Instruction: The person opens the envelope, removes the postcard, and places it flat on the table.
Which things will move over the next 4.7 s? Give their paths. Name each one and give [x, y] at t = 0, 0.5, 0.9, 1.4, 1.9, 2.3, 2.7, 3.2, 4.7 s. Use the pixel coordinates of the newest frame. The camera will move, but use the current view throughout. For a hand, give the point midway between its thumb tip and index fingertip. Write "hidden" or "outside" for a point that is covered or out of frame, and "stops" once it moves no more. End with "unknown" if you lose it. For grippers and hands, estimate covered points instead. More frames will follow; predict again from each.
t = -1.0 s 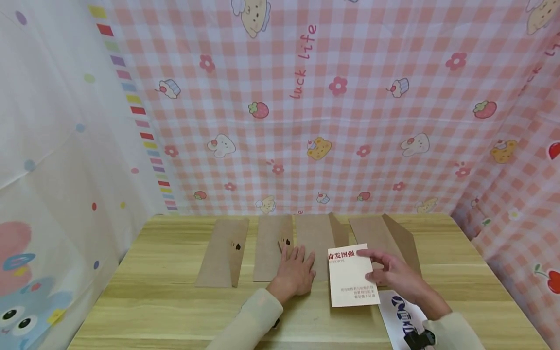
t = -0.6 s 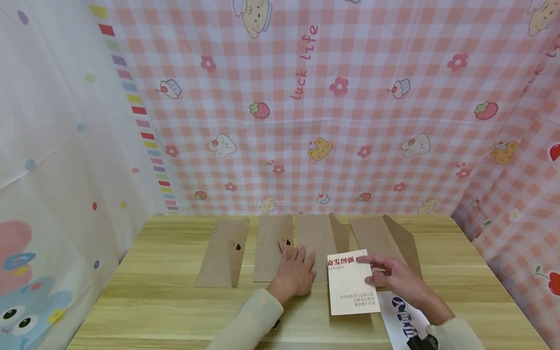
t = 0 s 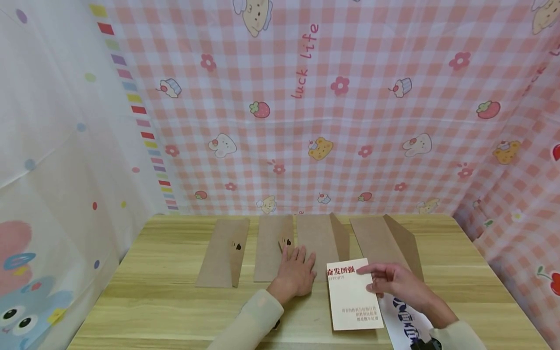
cream postcard with red lettering: [353, 294] [352, 301] [350, 306] [349, 308] [348, 312] stops
right hand: [357, 274] [356, 281] [352, 287] [352, 288] [350, 293] [350, 294] [350, 295] [349, 294] [346, 290]

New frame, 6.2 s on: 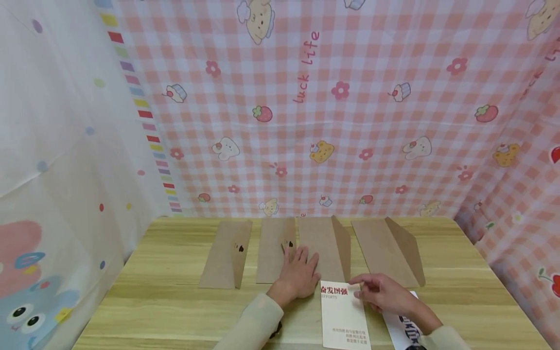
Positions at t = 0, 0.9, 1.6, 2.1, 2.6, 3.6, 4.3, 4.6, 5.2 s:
left hand: [316, 258] [298, 247] [282, 246] unknown
right hand: [346, 284] [334, 268] [314, 252] [299, 246] [293, 250] stops

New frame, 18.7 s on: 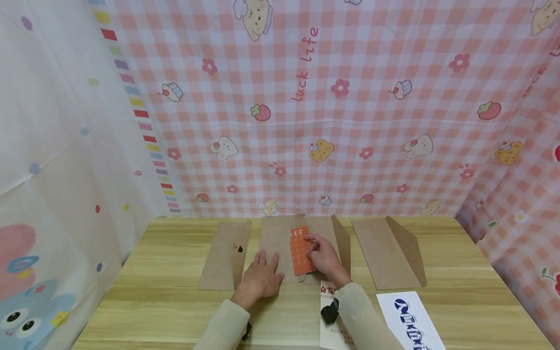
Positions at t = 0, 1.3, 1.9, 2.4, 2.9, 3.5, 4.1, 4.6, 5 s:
right hand: [302, 242] [306, 245] [310, 245] [310, 243] [310, 243] [314, 243] stops

